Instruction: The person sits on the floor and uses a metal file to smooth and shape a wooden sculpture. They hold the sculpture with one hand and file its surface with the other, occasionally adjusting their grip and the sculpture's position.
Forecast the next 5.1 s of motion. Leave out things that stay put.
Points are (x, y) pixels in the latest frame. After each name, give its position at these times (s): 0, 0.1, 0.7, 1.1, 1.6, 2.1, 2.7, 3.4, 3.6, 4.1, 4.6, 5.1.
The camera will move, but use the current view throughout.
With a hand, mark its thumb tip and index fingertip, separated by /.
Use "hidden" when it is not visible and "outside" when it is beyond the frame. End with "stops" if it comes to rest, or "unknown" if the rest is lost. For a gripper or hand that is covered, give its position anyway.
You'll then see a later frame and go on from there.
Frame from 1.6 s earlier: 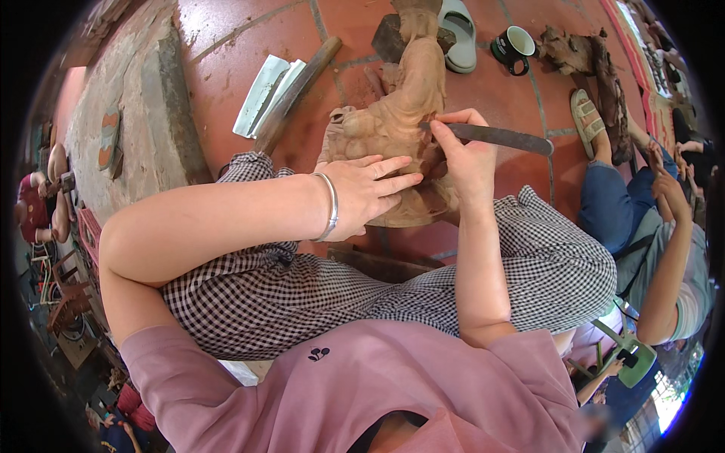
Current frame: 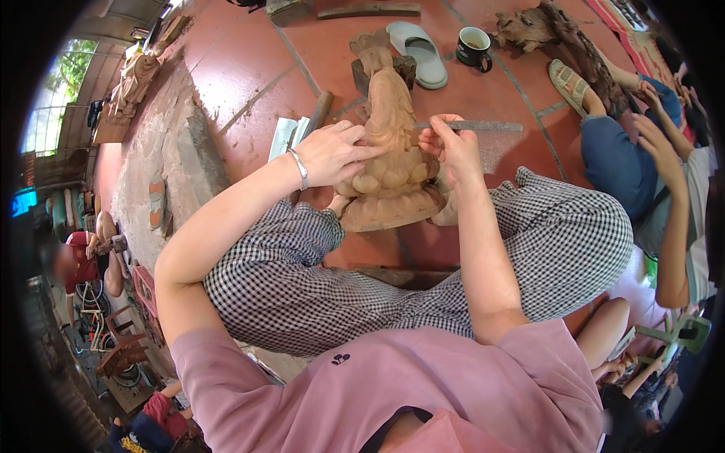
flat metal file: (469, 126) (471, 125) (467, 125) (461, 125) (465, 126) (455, 65) (343, 38) (357, 85) (347, 90) (342, 101) stops
carved wooden statue: (390, 142) (390, 141) (383, 136) (382, 137) (378, 139) (375, 141) (352, 135) (339, 133) stops
left hand: (357, 166)/(378, 150) (356, 164)/(379, 150) (328, 151)/(340, 136) (336, 159)/(354, 126) (336, 155)/(323, 148) (343, 152)/(332, 146) (359, 124)/(352, 121) (349, 102)/(342, 108) (347, 97)/(347, 103) (342, 100)/(344, 107) stops
right hand: (435, 117)/(432, 120) (437, 115)/(434, 119) (429, 119)/(428, 121) (424, 120)/(423, 121) (428, 121)/(428, 121) (406, 68)/(410, 69) (355, 85)/(354, 79) (365, 129)/(361, 122) (364, 136)/(356, 128) (364, 140)/(356, 136) (359, 134)/(359, 132) (358, 136)/(358, 133)

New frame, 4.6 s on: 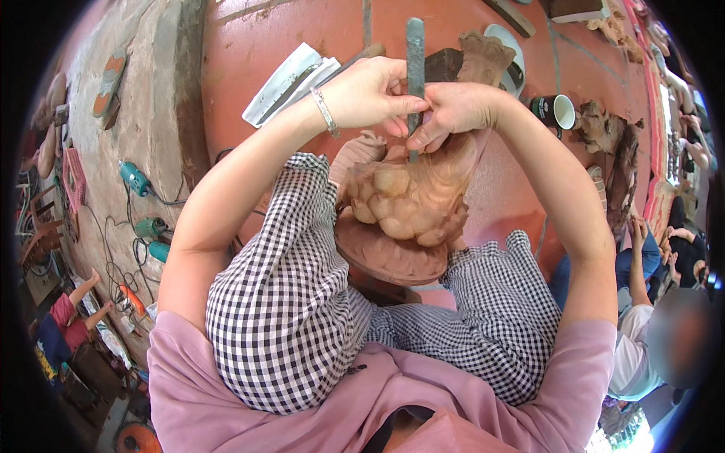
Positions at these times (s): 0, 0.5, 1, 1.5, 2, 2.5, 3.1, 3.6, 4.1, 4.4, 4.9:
flat metal file: (416, 87) (417, 96) (420, 90) (409, 86) (415, 98) (408, 90) (409, 91) (413, 97) (424, 107) (424, 107) (415, 106)
left hand: (425, 107)/(417, 103) (427, 110)/(420, 110) (425, 109)/(418, 108) (418, 101)/(413, 102) (421, 106)/(409, 114) (424, 108)/(418, 113) (422, 111)/(419, 114) (421, 109)/(417, 117) (425, 129)/(426, 126) (426, 131)/(427, 129) (420, 131)/(417, 134)
right hand: (414, 151)/(410, 141) (414, 156)/(410, 143) (415, 157)/(413, 143) (409, 149)/(410, 140) (419, 157)/(419, 143) (416, 156)/(413, 145) (416, 158)/(417, 147) (413, 156)/(413, 146) (417, 172)/(412, 155) (418, 174)/(411, 156) (412, 172)/(403, 158)

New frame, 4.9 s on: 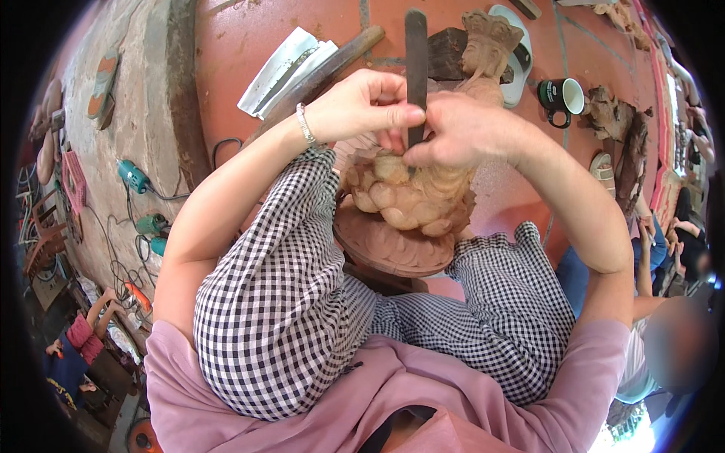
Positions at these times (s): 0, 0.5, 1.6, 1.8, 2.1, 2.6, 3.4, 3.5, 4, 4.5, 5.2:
flat metal file: (416, 88) (418, 84) (452, 109) (456, 115) (455, 120) (474, 121) (482, 138) (479, 135) (481, 133) (475, 127) (499, 143)
left hand: (422, 115)/(419, 118) (426, 115)/(412, 120) (372, 127)/(373, 137) (363, 135)/(363, 142) stops
right hand: (414, 158)/(405, 144) (414, 158)/(402, 143) (425, 179)/(414, 155) (423, 177)/(416, 153) (427, 176)/(422, 160) (427, 169)/(425, 155) (429, 178)/(430, 167) (428, 175)/(427, 164) (430, 174)/(426, 163) (424, 177)/(425, 160) (448, 180)/(449, 172)

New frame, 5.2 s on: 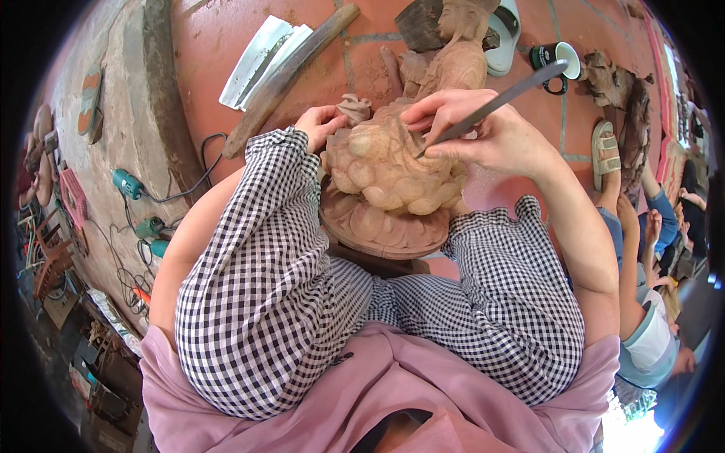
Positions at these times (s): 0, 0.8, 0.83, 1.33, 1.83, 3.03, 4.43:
flat metal file: (486, 109) (445, 78) (450, 86) (423, 81) (443, 80) (421, 106) (442, 86)
right hand: (433, 152)/(433, 143) (416, 146)/(412, 132) (416, 147)/(412, 131) (413, 150)/(408, 133) (413, 152)/(412, 134) (436, 145)/(417, 142) (417, 142)/(417, 132)

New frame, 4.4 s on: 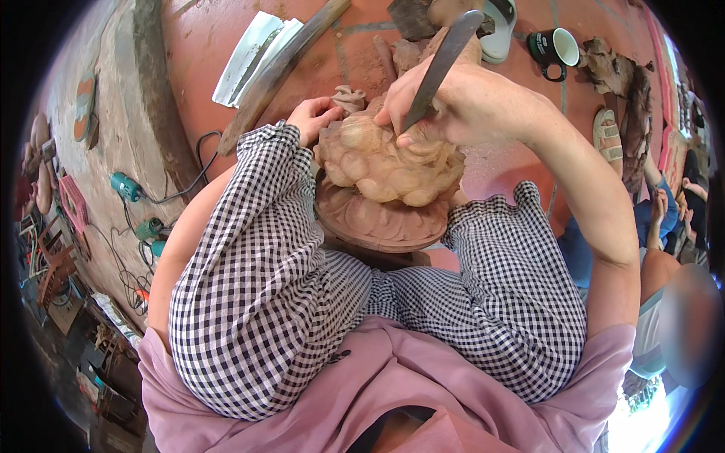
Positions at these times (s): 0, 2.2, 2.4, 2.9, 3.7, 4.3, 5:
flat metal file: (435, 75) hidden hidden (433, 11) (435, 20) (429, 25) (430, 25)
carved wooden statue: (400, 148) (435, 128) (427, 127) (427, 97) (436, 106) (426, 108) (429, 108)
left hand: (339, 109)/(340, 114) (303, 154)/(308, 156) (317, 201)/(319, 201) (311, 188)/(312, 182) (314, 191)/(314, 185) stops
right hand: (411, 133)/(410, 123) (415, 40)/(415, 30) (394, 52)/(400, 38) (408, 17)/(413, 18) (409, 25)/(414, 26) (406, 29)/(413, 29) (404, 28)/(411, 28)

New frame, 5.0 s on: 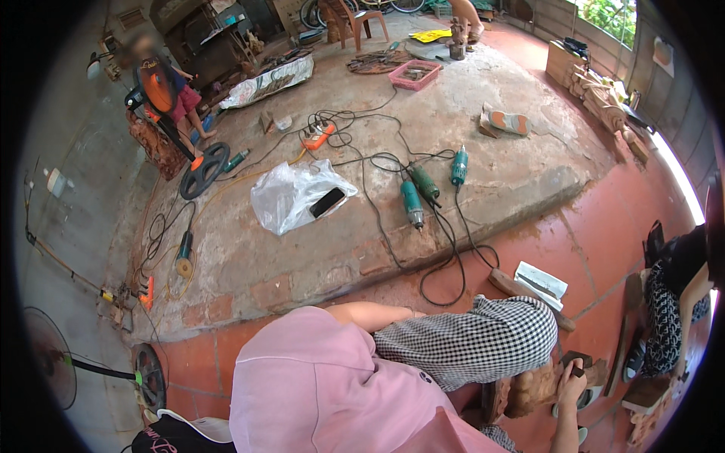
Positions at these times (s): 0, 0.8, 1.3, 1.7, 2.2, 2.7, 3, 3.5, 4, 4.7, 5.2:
flat metal file: (577, 371) (574, 371) (593, 403) (572, 424) (542, 445) (576, 420) (573, 410) (549, 400) (580, 369) (578, 364) (577, 361)
carved wooden statue: (535, 390) (527, 393) (532, 384) (532, 382) (547, 382) (561, 377) (577, 373) stops
right hand: (573, 362)/(572, 365) (571, 366)/(573, 361) (596, 383)/(590, 380) (579, 410)/(577, 404) (549, 434)/(544, 428) (579, 410)/(574, 405) (567, 399)/(554, 402) (556, 394)/(543, 412) (574, 367)/(572, 367) (572, 364)/(573, 361) (573, 360)/(573, 360)

